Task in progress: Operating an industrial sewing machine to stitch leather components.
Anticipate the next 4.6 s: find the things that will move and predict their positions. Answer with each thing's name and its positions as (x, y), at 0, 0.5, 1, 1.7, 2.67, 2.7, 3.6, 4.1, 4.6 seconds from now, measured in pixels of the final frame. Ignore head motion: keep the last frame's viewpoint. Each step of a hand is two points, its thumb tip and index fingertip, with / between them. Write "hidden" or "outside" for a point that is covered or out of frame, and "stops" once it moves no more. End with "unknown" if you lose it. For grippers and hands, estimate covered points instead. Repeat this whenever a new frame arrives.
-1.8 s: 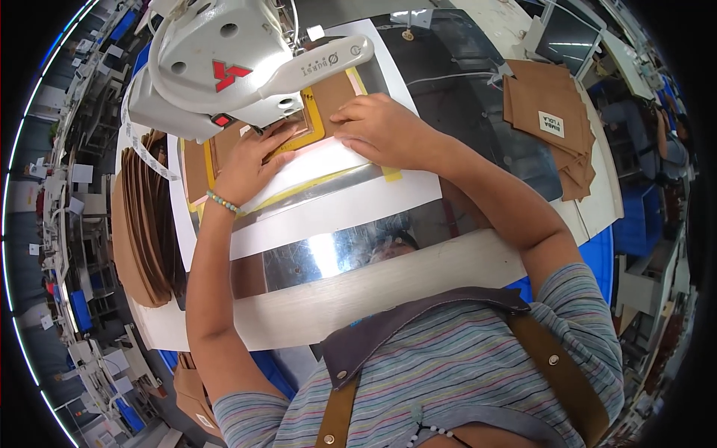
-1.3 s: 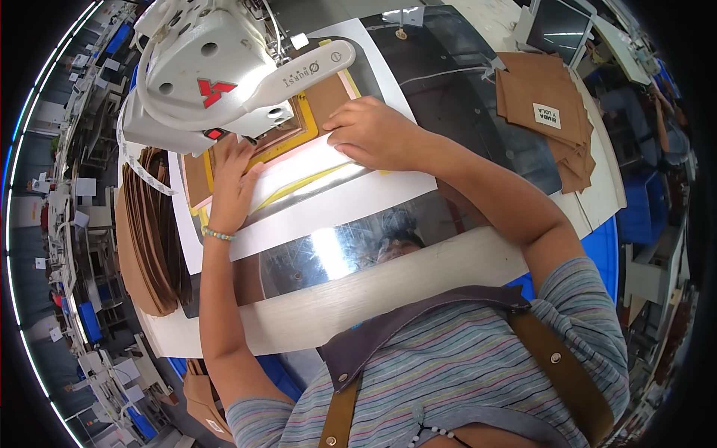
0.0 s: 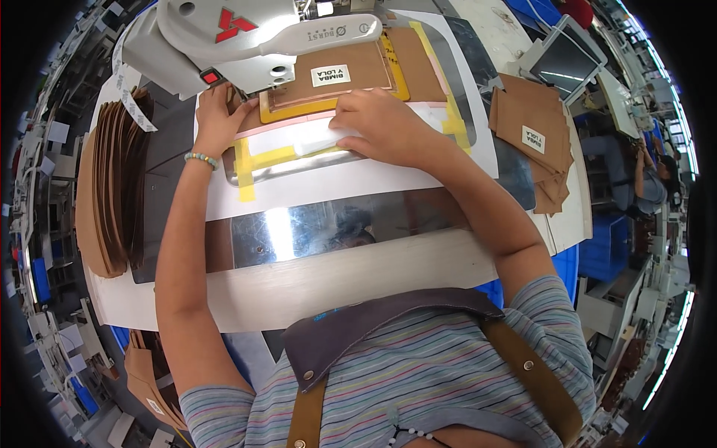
brown leather panel with labeled pocket: (329, 74) (320, 77) (83, 258) (147, 397) (122, 400) (122, 401) (133, 357) stops
white reinforcement strip: (336, 138) (342, 139) (359, 130) (359, 121) (363, 123) (363, 124) (372, 93) (332, 88) (328, 97)
left hand: (252, 101)/(237, 89) (216, 99)/(212, 100) (49, 307)/(39, 297) (159, 410)/(145, 420) (116, 415)/(120, 408) (116, 415)/(120, 408) (126, 301)/(112, 285) (283, 165)/(275, 134) (305, 165)/(280, 121)
right hand: (342, 147)/(332, 128) (353, 144)/(350, 127) (369, 120)/(370, 116) (370, 108)/(370, 104) (372, 106)/(372, 103) (372, 106)/(372, 102) (382, 90)/(385, 93) (351, 83)/(350, 84) (341, 86)/(336, 81)

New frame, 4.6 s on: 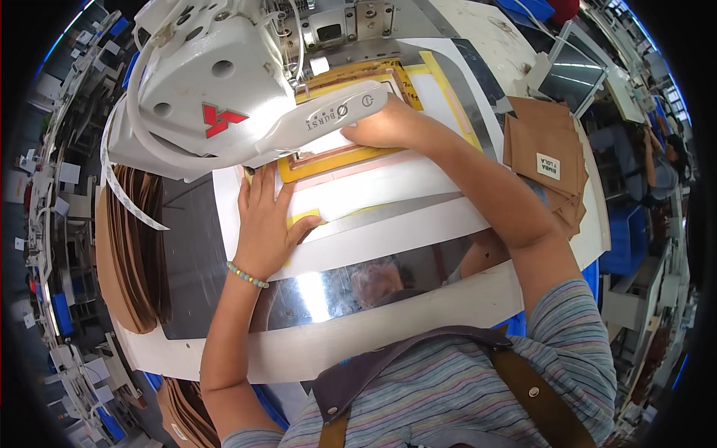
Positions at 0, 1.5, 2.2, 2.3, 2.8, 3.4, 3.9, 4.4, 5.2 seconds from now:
white reinforcement strip: (334, 140) (349, 128) (352, 131) (352, 131) (354, 131) (335, 136) (339, 131) (348, 130) (344, 135)
plain brown leather panel: (115, 258) (115, 258) (115, 258) (115, 258) (115, 258) (115, 258) (115, 258) (121, 255) (124, 237)
left hand: (319, 217)/(289, 171) (315, 206)/(292, 169) (316, 205)/(291, 167) (315, 205)/(292, 168) (317, 201)/(293, 165) (325, 199)/(299, 167) (344, 184)/(315, 152) (143, 219)/(130, 211) (116, 221)/(118, 221)
right hand: (346, 127)/(340, 122) (407, 124)/(406, 126) (409, 122)/(404, 128) (410, 121)/(405, 129) (406, 103)/(407, 108) (358, 127)/(345, 124) (347, 138)/(326, 136) (395, 134)/(374, 122) (400, 115)/(389, 111)

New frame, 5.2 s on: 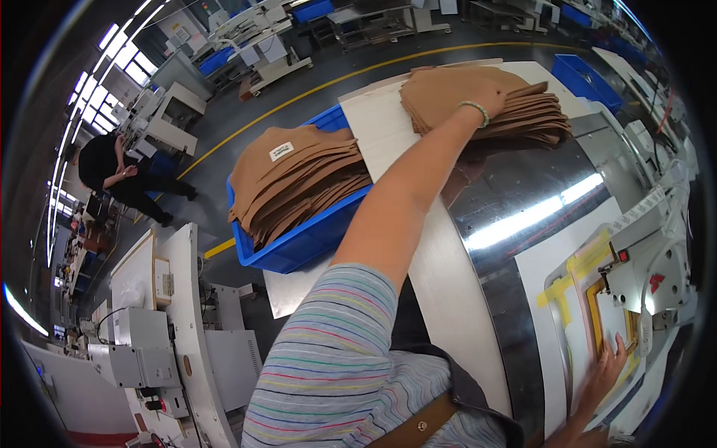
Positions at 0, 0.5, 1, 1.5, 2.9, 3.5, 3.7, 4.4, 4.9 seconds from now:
plain brown leather panel: (462, 90) (444, 85) (534, 202) (531, 203) (592, 287) (607, 331) stops
left hand: (504, 94)/(498, 95) (513, 80)/(508, 78) (511, 229)/(531, 230) (450, 166)/(458, 164) (533, 203)/(543, 206) (558, 257)/(568, 264) (549, 260)/(571, 262) (548, 264)/(569, 261) (549, 260)/(570, 255)
right hand: (609, 354)/(607, 343) (599, 352)/(600, 344) (553, 315)/(563, 299) (552, 286)/(554, 284) (582, 366)/(585, 364) (588, 403)/(592, 399) (578, 407)/(591, 397) (591, 405)/(595, 400) (574, 408)/(594, 397)

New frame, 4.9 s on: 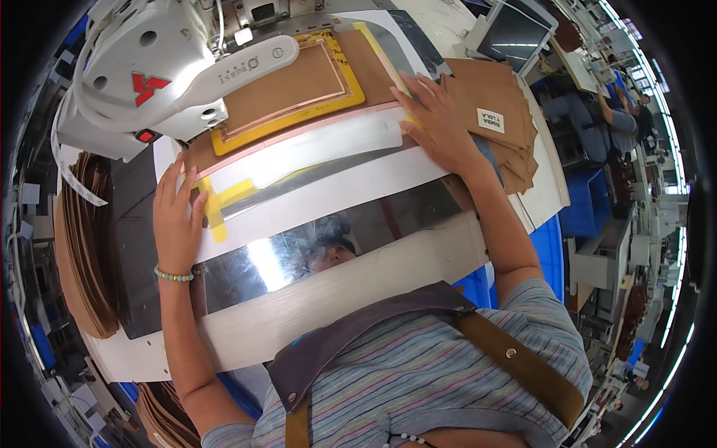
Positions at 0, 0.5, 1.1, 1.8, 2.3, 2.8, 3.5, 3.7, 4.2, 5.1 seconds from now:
plain brown leather panel: (289, 92) (362, 70) stops
brown pocket piece with white label: (487, 108) (487, 108) (487, 108) (475, 101) (276, 96) (269, 104) (283, 90) stops
left hand: (200, 195)/(194, 166) (201, 194)/(192, 167) (193, 198)/(191, 173) (188, 200)/(184, 173) (204, 153)/(202, 138) (220, 140)/(229, 114) (211, 122)/(221, 103) (213, 120)/(221, 99) (200, 126)/(200, 110) (202, 126)/(203, 111)
right hand: (401, 127)/(393, 95) (402, 124)/(392, 99) (392, 130)/(386, 104) (490, 108)/(496, 106) (284, 76)/(275, 74) (266, 104)/(255, 103) (253, 129)/(228, 142) (254, 129)/(229, 139) (253, 130)/(231, 137) (250, 113)/(233, 113)

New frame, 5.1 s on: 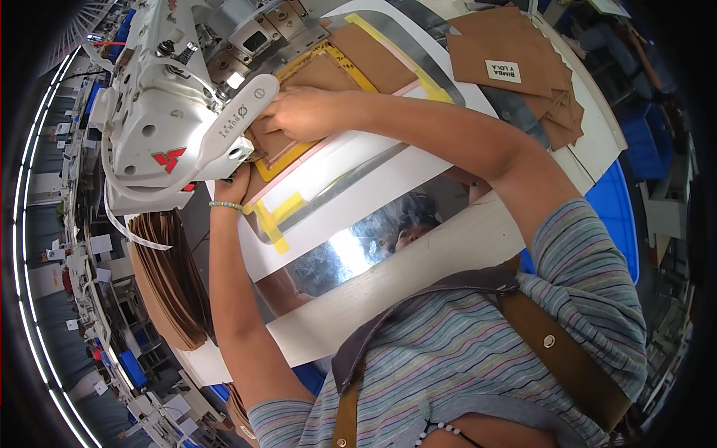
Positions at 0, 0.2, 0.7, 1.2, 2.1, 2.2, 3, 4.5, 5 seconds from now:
plain brown leather panel: (372, 62) (372, 62) (372, 62) (372, 62) (337, 145) (335, 145) (335, 141) (317, 145) (321, 140)
brown pocket piece with white label: (307, 99) (310, 104) (318, 136) (327, 147) (329, 145) (328, 144) (327, 146) (313, 150) (311, 146)
left hand: (248, 152)/(244, 139) (241, 160)/(238, 147) (232, 183)/(233, 171) (249, 199)/(250, 182) (306, 186)/(303, 158) (306, 185)/(304, 157) (328, 168)/(326, 141) (349, 141)/(342, 118) (333, 185)/(333, 154)
right hand: (284, 131)/(269, 134) (282, 132)/(263, 134) (293, 146)/(272, 153) (323, 143)/(296, 146) (375, 109)/(352, 101) (375, 109)/(352, 101) (374, 109)/(354, 104) (397, 104)/(376, 101) (394, 152)/(366, 158)

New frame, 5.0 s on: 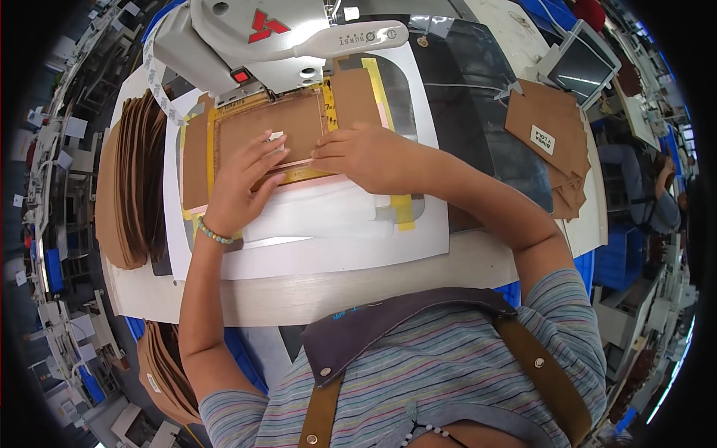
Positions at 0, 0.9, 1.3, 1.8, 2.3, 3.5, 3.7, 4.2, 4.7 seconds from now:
plain brown leather panel: (278, 131) (273, 132) (269, 121) (263, 108) (269, 110) (331, 92) (340, 89) (339, 91) (345, 85)
brown pocket piece with white label: (269, 132) (266, 130) (262, 122) (254, 109) (259, 112) (333, 84) (342, 82) (341, 84) (347, 79)
white reinforcement strip: hidden hidden hidden hidden hidden (340, 158) (348, 156) (346, 144) (352, 140)
left hand: (274, 176)/(285, 147) (296, 181)/(310, 147) (298, 161)/(306, 131) (295, 136)/(298, 114) (206, 130)/(209, 118) (258, 124)/(240, 102) (270, 111)/(249, 97) (265, 108)/(249, 110) (266, 100)/(252, 89)
right hand: (342, 169)/(313, 163) (338, 170)/(320, 161) (350, 145)/(333, 133) (347, 144)/(327, 127) (344, 148)/(325, 133) (370, 164)/(361, 148) (351, 151)/(353, 132) (354, 145)/(358, 137) (361, 140)/(348, 133)

